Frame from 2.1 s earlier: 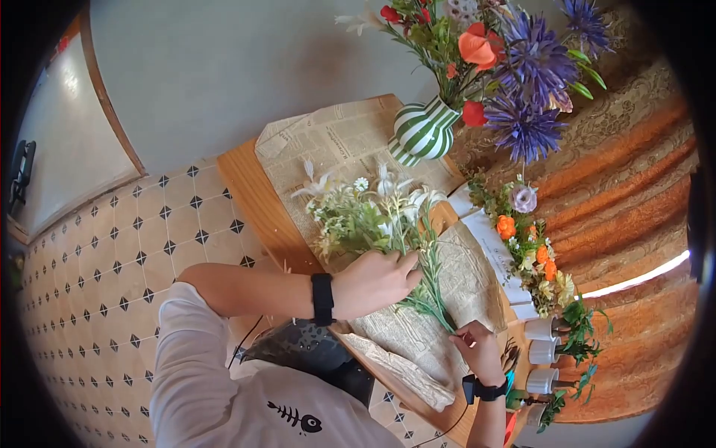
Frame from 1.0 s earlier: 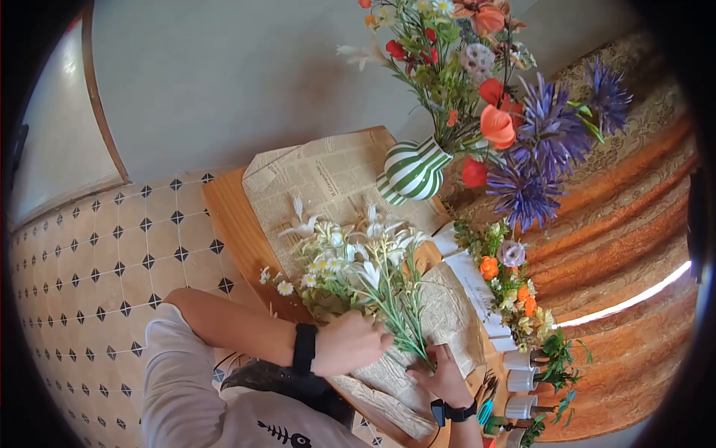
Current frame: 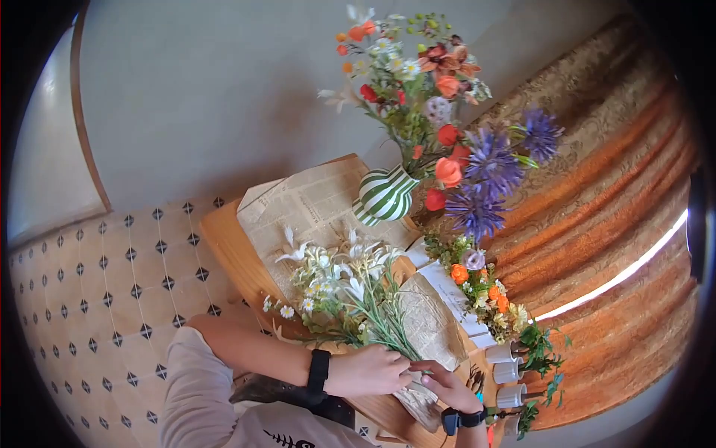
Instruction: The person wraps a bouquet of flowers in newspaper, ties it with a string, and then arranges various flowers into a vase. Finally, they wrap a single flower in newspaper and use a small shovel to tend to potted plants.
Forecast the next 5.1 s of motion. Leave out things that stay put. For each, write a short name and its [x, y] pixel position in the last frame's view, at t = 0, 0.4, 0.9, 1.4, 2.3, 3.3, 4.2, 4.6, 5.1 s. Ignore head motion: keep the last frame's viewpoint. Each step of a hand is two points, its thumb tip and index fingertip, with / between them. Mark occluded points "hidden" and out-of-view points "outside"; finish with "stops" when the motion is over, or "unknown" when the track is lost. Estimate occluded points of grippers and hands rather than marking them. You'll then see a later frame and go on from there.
green and white striped vase: [385, 196] [385, 196] hidden hidden [390, 205] hidden [370, 195] [383, 196] [390, 198]
bouquet of white flowers: [352, 297] [360, 277] [358, 302] [363, 288] [365, 294] [364, 292] [354, 289] [361, 290] [364, 290]
newspaper wrapping sheet: [420, 349] [415, 344] [408, 342] [405, 338] [408, 343] [408, 335] [407, 337] [410, 340] [415, 334]
left hand: [384, 382]/[395, 376] [406, 344]/[409, 332] [408, 287]/[404, 279] [393, 188]/[383, 180] [412, 192]/[401, 180] [394, 188]/[377, 173] [386, 182]/[383, 162] [404, 188]/[400, 160] [408, 187]/[386, 153]
right hand: [420, 382]/[413, 367] [418, 381]/[421, 374] [407, 358]/[409, 358] stops

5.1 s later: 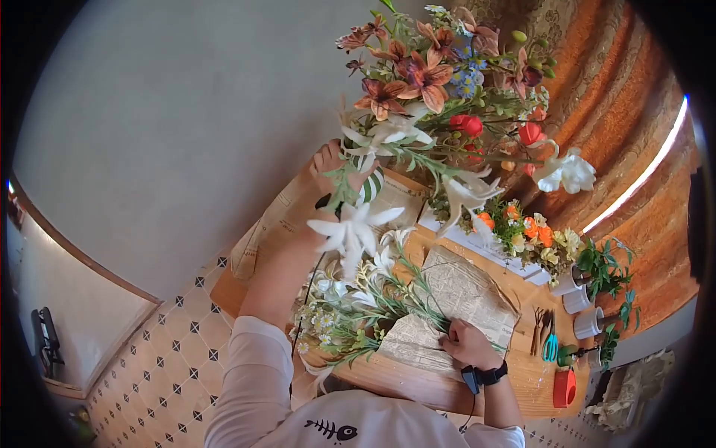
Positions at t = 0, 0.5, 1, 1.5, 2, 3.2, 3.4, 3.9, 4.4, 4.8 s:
green and white striped vase: [365, 183] [357, 185] [356, 186] [356, 190] [358, 188] [360, 186] [360, 186] [350, 184] stops
white iris stem: [563, 172] [563, 172] [563, 172] [563, 172] [563, 172] [563, 172] [563, 172] [563, 172] [555, 120] [668, 178]
left hand: [377, 162]/[335, 141] [371, 173]/[349, 144] [366, 173]/[345, 144] [367, 178]/[339, 154] [364, 175]/[341, 146] [366, 178]/[355, 154] [365, 176]/[357, 154] [345, 176]/[344, 156] [357, 177]/[347, 154] [356, 176]/[344, 154]
right hand: [443, 342]/[454, 338] [444, 342]/[455, 338] [444, 341]/[455, 337] [445, 342]/[455, 338] [445, 342]/[456, 337] [441, 380]/[447, 373] [447, 372]/[448, 365] [491, 200]/[487, 186] [510, 137]/[497, 135] [641, 156]/[618, 139]

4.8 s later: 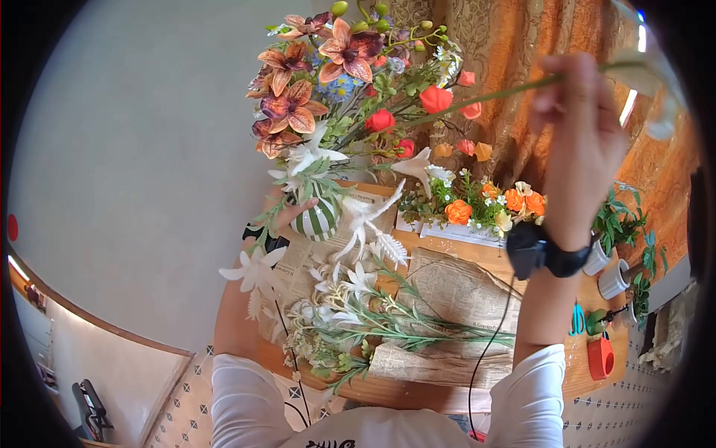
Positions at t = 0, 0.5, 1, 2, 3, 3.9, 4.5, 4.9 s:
bouquet of white flowers: [360, 319] [360, 319] [360, 319] [354, 322] [365, 324] [349, 327] [370, 336] [365, 338]
newspaper wrapping sheet: [447, 317] [447, 317] [447, 317] [432, 329] [457, 337] [454, 326] [458, 342] [458, 348]
white iris stem: [643, 84] [536, 236] [435, 312] [310, 308] [316, 319] [323, 308] [329, 346] [322, 327]
left hand: [314, 202]/[302, 184] [314, 198]/[289, 180] [319, 309]/[311, 290] [413, 389]/[409, 379] [442, 395]/[448, 386] [444, 355]/[447, 350] [429, 395]/[432, 388] [426, 427]/[421, 415]

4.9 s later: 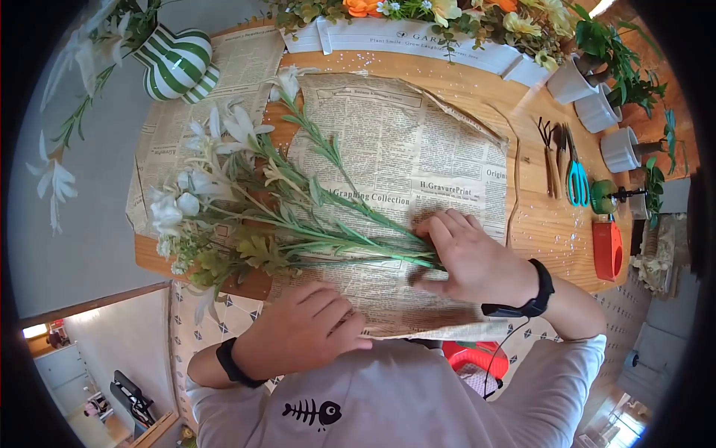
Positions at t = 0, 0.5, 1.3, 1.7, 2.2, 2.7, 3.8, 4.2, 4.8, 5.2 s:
bouquet of white flowers: [263, 207] [249, 206] [241, 201] [245, 200] [235, 203] [232, 204] [239, 199] [238, 199] [233, 199] [229, 197]
newspaper wrapping sheet: [392, 207] [383, 197] [397, 204] [400, 199] [387, 191] [382, 192] [391, 185] [389, 186] [381, 189] [373, 187]
white iris stem: [173, 208] [167, 205] [170, 203] [176, 200] [173, 201] [169, 199] [176, 191] hidden hidden hidden
left hand: [353, 348]/[340, 329] [359, 294]/[348, 299] [373, 253]/[372, 240] [380, 239]/[370, 232] [384, 237]/[370, 216] [365, 268]/[378, 238] [371, 263]/[364, 233] [366, 259]/[370, 241] [375, 258]/[379, 229] [368, 252]/[375, 238]
right hand: [423, 283]/[422, 233] [429, 280]/[425, 254] [454, 299]/[454, 276] [474, 277]/[478, 243] [410, 294]/[407, 250] [415, 278]/[410, 249] [427, 267]/[433, 247] [427, 271]/[434, 244] [440, 260]/[422, 236] [431, 265]/[425, 226]

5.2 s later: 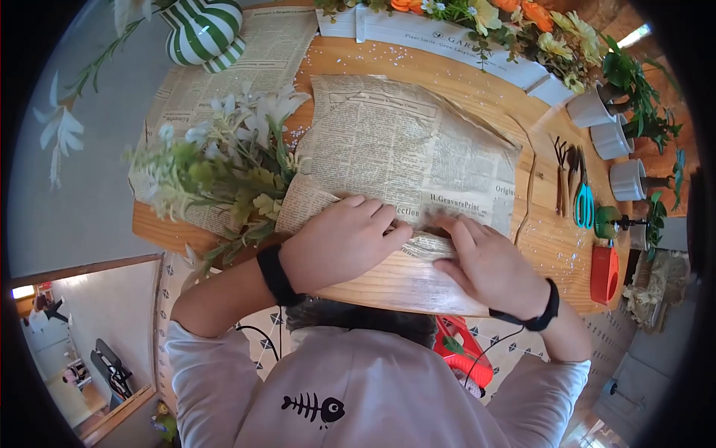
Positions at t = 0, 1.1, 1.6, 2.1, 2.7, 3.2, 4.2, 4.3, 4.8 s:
bouquet of white flowers: [244, 170] [231, 166] [241, 149] [247, 131] [253, 95] [267, 98] [224, 151] [226, 152] [222, 157]
newspaper wrapping sheet: [401, 179] [398, 177] [401, 170] [410, 157] [398, 144] [410, 140] [376, 171] [377, 170] [386, 174]
left hand: [382, 245]/[390, 231] [396, 236]/[407, 212] [400, 226]/[400, 212] [413, 214]/[412, 199] [420, 185]/[434, 163] [444, 187]/[446, 180] [386, 208]/[391, 191] [382, 208]/[387, 192] [384, 202]/[391, 194]
right hand: [443, 266]/[442, 225] [445, 240]/[434, 221] [465, 238]/[463, 210] [465, 222]/[463, 196] [456, 206]/[454, 183] [461, 210]/[468, 179] [415, 230]/[430, 203] [421, 218]/[434, 187] [454, 164]/[464, 154]

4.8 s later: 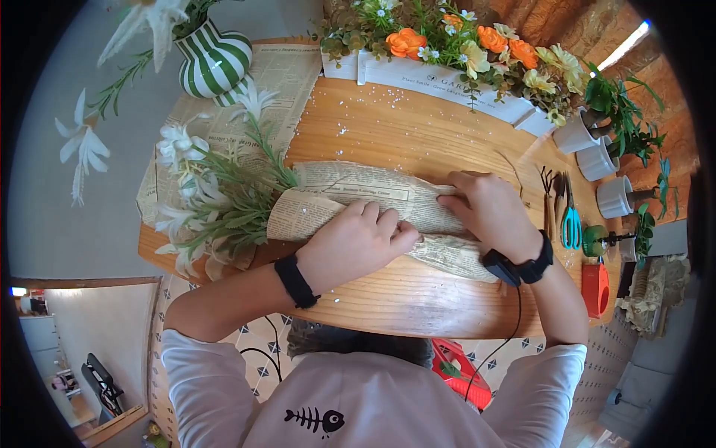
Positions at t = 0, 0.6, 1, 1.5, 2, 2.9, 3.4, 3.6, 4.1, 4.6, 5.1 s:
bouquet of white flowers: [237, 193] [251, 189] [250, 190] [252, 187] [253, 200] [254, 204] [258, 202] [256, 195] [254, 197] [246, 186] [253, 188]
newspaper wrapping sheet: [386, 213] [384, 208] [384, 211] [385, 222] [384, 223] [381, 235] [393, 231] [397, 229] [406, 232] [421, 205] [404, 214]
brown string: [519, 185] [519, 185] [519, 185] [519, 185] [519, 185] [519, 185] [519, 185] [519, 185] [520, 214] [457, 241] [409, 237]
left hand: [384, 238]/[390, 230] [388, 237]/[392, 225] [384, 243]/[388, 226] [373, 227]/[387, 215] [383, 239]/[383, 235] [382, 256]/[425, 251] [376, 250]/[386, 222] [389, 238]/[402, 213] [380, 233]/[394, 215] [386, 217]/[399, 184] [393, 220]/[402, 201]
right hand: [446, 201]/[455, 192] [465, 247]/[464, 237] [455, 261]/[457, 249] [463, 260]/[456, 241] [445, 250]/[449, 230] [462, 286]/[465, 275] [454, 275]/[466, 269] [454, 266]/[461, 248] [520, 219]/[532, 220] [455, 227]/[449, 230] [417, 256]/[409, 265]

